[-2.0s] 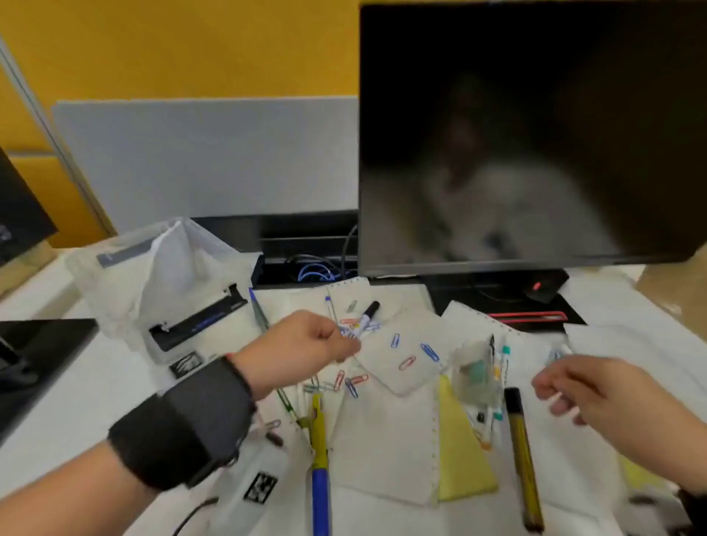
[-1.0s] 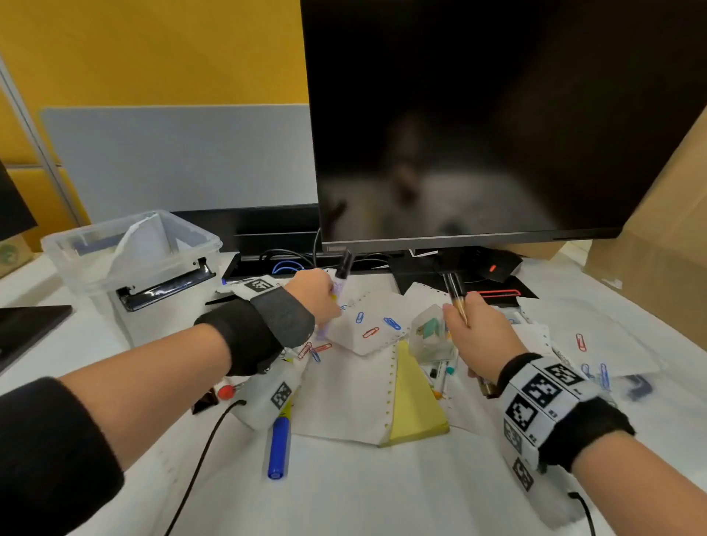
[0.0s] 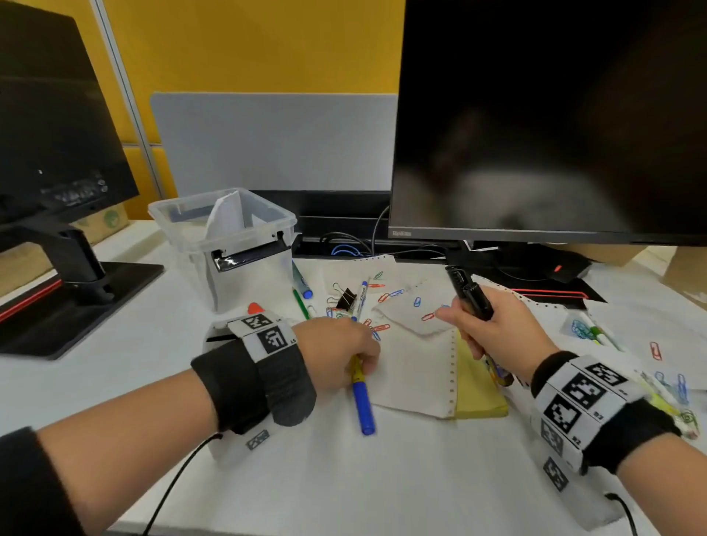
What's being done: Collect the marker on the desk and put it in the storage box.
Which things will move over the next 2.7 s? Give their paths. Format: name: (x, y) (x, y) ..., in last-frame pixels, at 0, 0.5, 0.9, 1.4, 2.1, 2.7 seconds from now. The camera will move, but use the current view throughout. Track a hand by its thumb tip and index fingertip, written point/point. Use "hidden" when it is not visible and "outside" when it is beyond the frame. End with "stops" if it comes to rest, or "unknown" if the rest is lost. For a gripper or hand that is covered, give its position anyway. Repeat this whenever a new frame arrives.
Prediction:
white and purple marker with black cap: (486, 326) (487, 322) (477, 302) (478, 302) (480, 294) (468, 301)
gold marker with black cap: (477, 320) (477, 315) (472, 306) (479, 310) (476, 297) (471, 302)
yellow marker with blue cap: (360, 392) (400, 316) (460, 319) (462, 316) (467, 311) (454, 325)
grey marker with blue cap: (300, 281) (300, 281) (300, 281) (312, 281) (331, 281) (450, 299)
left hand: (353, 369)/(366, 371) (396, 320)/(397, 309) (438, 310)/(429, 310) (317, 298)/(310, 296) (338, 296)/(326, 306) (358, 308)/(347, 307)
right hand: (435, 306)/(459, 321) (427, 304)/(453, 304) (436, 294)/(449, 308) (450, 284)/(448, 287) (428, 282)/(451, 300) (429, 290)/(438, 293)

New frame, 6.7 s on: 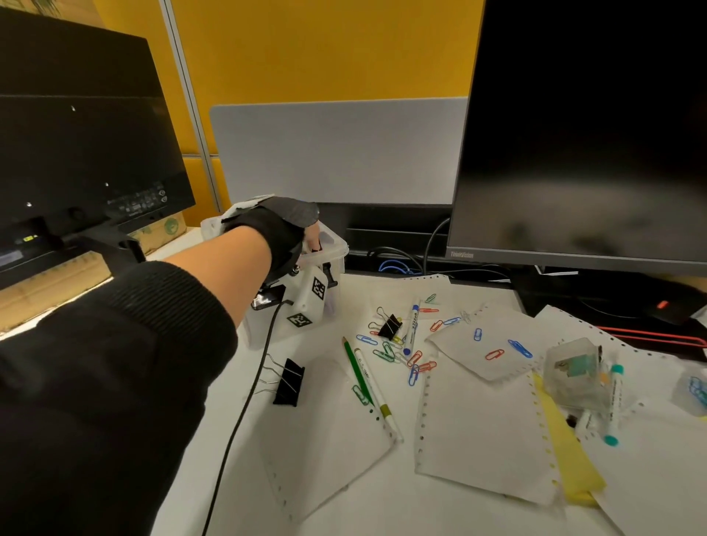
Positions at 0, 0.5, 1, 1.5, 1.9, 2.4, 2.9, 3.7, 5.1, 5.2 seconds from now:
green pen: (357, 370) (357, 370) (357, 370) (397, 392) (405, 412) (430, 370) (451, 336) (551, 311) (608, 324) (614, 325)
thin white marker with olive band: (377, 392) (377, 392) (377, 392) (392, 354) (404, 325) (417, 293) (444, 296) (497, 303) (529, 290) (522, 324)
thin white marker with blue band: (411, 329) (411, 329) (411, 329) (411, 329) (411, 329) (411, 329) (451, 316) (532, 288) (540, 261) (544, 280)
thin white marker with teal band: (613, 402) (613, 402) (613, 402) (613, 402) (612, 404) (611, 349) (603, 334) (627, 316) (618, 286) (616, 289)
thin white marker with orange band: (582, 424) (582, 424) (582, 424) hidden hidden hidden hidden (582, 350) (558, 308) (565, 305)
white perforated paper sheet: (657, 464) (657, 464) (657, 464) (657, 464) (657, 464) (657, 464) (657, 464) (620, 489) outside outside

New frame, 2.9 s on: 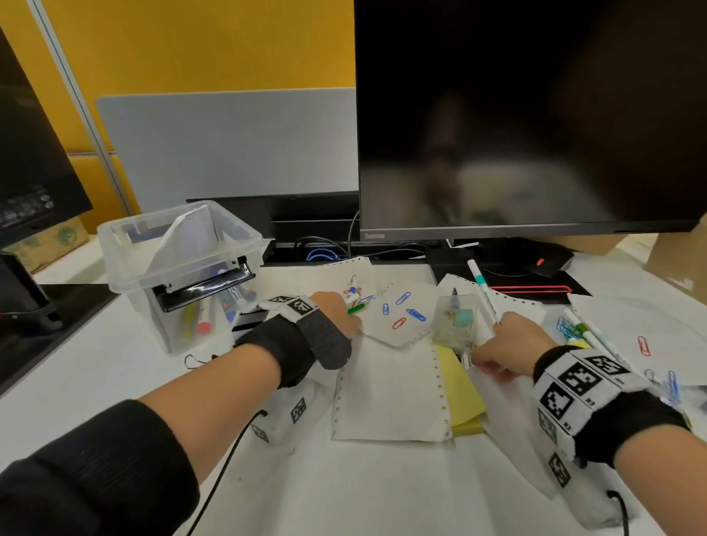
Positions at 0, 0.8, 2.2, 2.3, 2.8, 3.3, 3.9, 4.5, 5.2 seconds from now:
green pen: (355, 309) (415, 272) (431, 269) (432, 269) (438, 278) (442, 300) (441, 330) (443, 282) hidden
thin white marker with olive band: (361, 275) (401, 275) (415, 258) (413, 287) (421, 291) (429, 299) (406, 294) (416, 282) (428, 267)
thin white marker with blue band: (373, 293) (431, 259) (428, 233) (432, 249) (439, 258) (431, 251) (428, 251) (456, 249) (445, 237)
thin white marker with teal band: (484, 291) (500, 273) (473, 245) (472, 248) (459, 249) (457, 251) (429, 263) (467, 253) (438, 248)
thin white marker with orange band: hidden (480, 308) (450, 274) (455, 270) (453, 264) (449, 269) (444, 275) (474, 268) (461, 264)
white perforated paper sheet: (514, 425) (494, 412) (491, 444) stops
left hand: (356, 314)/(338, 318) (406, 286)/(396, 282) (441, 261)/(445, 289) (453, 263)/(461, 291) (455, 258)/(468, 270) (454, 257)/(479, 278) (416, 250)/(428, 296) (450, 301)/(441, 257) (494, 271)/(479, 279)
right hand: (478, 359)/(492, 346) (478, 337)/(488, 326) (443, 288)/(464, 302) (442, 279)/(452, 292) (445, 274)/(434, 296) (440, 281)/(429, 262) (431, 302)/(421, 292) (447, 287)/(445, 283) (449, 297)/(450, 264)

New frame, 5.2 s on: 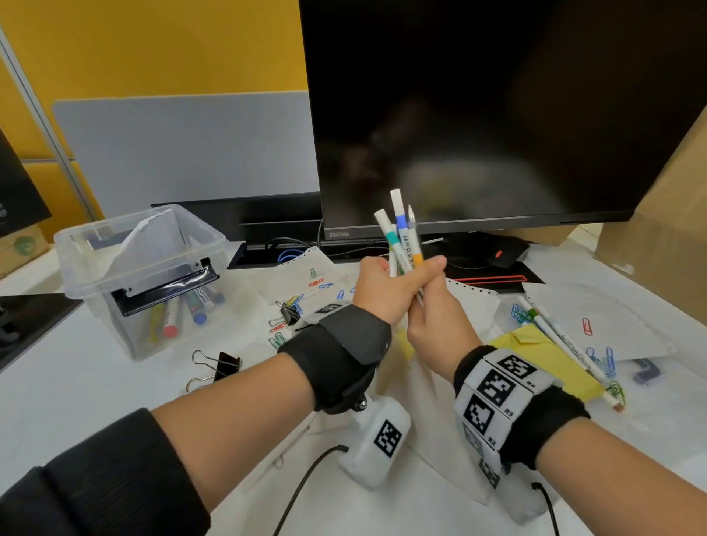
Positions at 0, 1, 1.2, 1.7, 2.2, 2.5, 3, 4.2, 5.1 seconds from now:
green pen: hidden hidden hidden hidden hidden hidden hidden (402, 303) (423, 306)
thin white marker with olive band: (393, 263) (375, 258) (391, 263) (385, 274) (380, 280) (378, 276) (380, 260) (417, 297) (441, 301)
thin white marker with blue band: (403, 232) (389, 262) (404, 268) (399, 280) (395, 288) (394, 283) (399, 263) (434, 280) (465, 283)
thin white marker with teal band: (395, 243) (372, 269) (386, 274) (382, 286) (376, 292) (376, 288) (379, 272) (431, 280) (471, 276)
thin white marker with orange band: (418, 257) (369, 292) (377, 297) hidden hidden hidden hidden hidden (465, 299)
thin white marker with green band: (563, 345) (563, 345) (563, 345) (518, 332) (519, 320) (507, 334) (478, 292) (433, 298) (499, 304)
left hand: (444, 262)/(431, 270) (393, 275)/(379, 297) (403, 280)/(390, 283) (396, 291)/(387, 286) (378, 291)/(366, 275) (378, 292)/(367, 276) (402, 286)/(390, 286) (426, 340)/(409, 326) (411, 368)/(429, 351)
right hand: (405, 288)/(406, 258) (554, 335)/(559, 340) (560, 338)/(561, 344) (544, 336)/(558, 328) (535, 326)/(546, 338) (543, 336)/(550, 349) (487, 251)/(505, 291) (395, 270)/(407, 273) (430, 257)/(444, 277)

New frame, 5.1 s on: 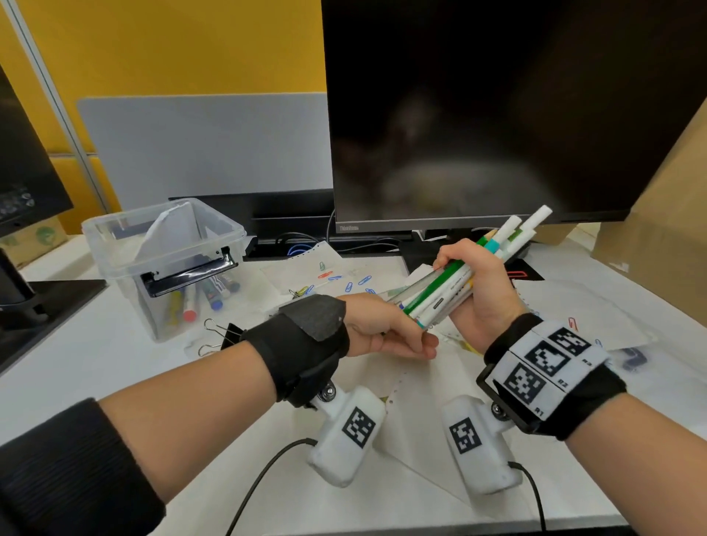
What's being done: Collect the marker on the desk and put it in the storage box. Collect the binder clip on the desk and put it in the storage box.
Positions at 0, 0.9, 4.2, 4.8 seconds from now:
thin white marker with blue band: (470, 269) (471, 252) hidden hidden
thin white marker with teal band: (475, 262) (467, 247) hidden hidden
thin white marker with orange band: (470, 283) (476, 256) hidden hidden
thin white marker with green band: (503, 251) (493, 232) hidden hidden
large black binder clip: (232, 336) (232, 336) hidden (301, 303)
left hand: (418, 348)/(435, 332) (437, 334)/(464, 290) unknown
right hand: (438, 246)/(450, 262) (400, 250)/(415, 266) unknown

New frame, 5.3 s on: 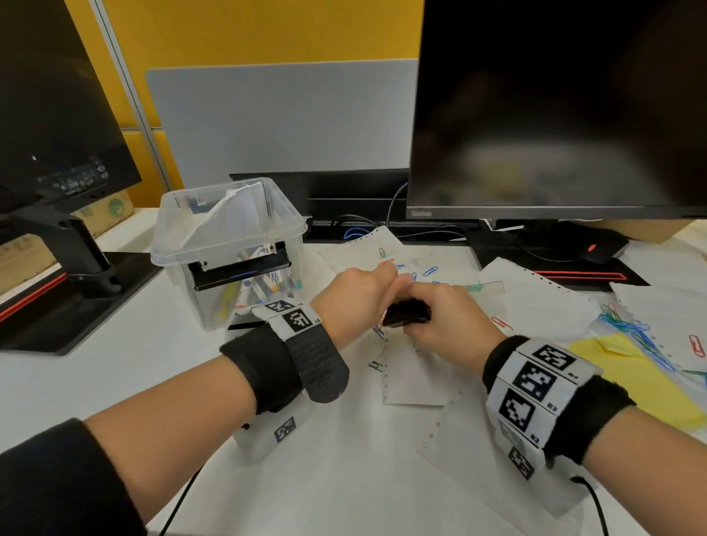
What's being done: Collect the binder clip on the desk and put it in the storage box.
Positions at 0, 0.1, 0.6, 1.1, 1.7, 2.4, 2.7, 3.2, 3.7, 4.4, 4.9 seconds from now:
large black binder clip: (405, 313) (405, 322) (400, 336) hidden hidden (432, 331) (434, 333) (433, 349) (437, 360) (446, 373) (443, 364)
small black binder clip: hidden hidden hidden (398, 287) (388, 304) (365, 295) (383, 273) (409, 275) (376, 279) hidden hidden
left hand: (411, 273)/(390, 275) (411, 269)/(384, 271) (418, 275)/(400, 284) (418, 287)/(417, 275) (386, 307)/(409, 278) (369, 295)/(369, 283) (394, 272)/(387, 256) (402, 259)/(402, 271) (376, 227)/(367, 245) (397, 259)/(397, 286) (401, 264)/(384, 283)
right hand: (408, 320)/(383, 298) (412, 324)/(381, 312) (411, 314)/(387, 319) (404, 299)/(398, 292) (403, 286)/(402, 283) (439, 285)/(420, 275) (442, 277)/(428, 270) (406, 276)/(397, 280) (395, 288)/(392, 308) (377, 298)/(382, 292) (395, 294)/(405, 303)

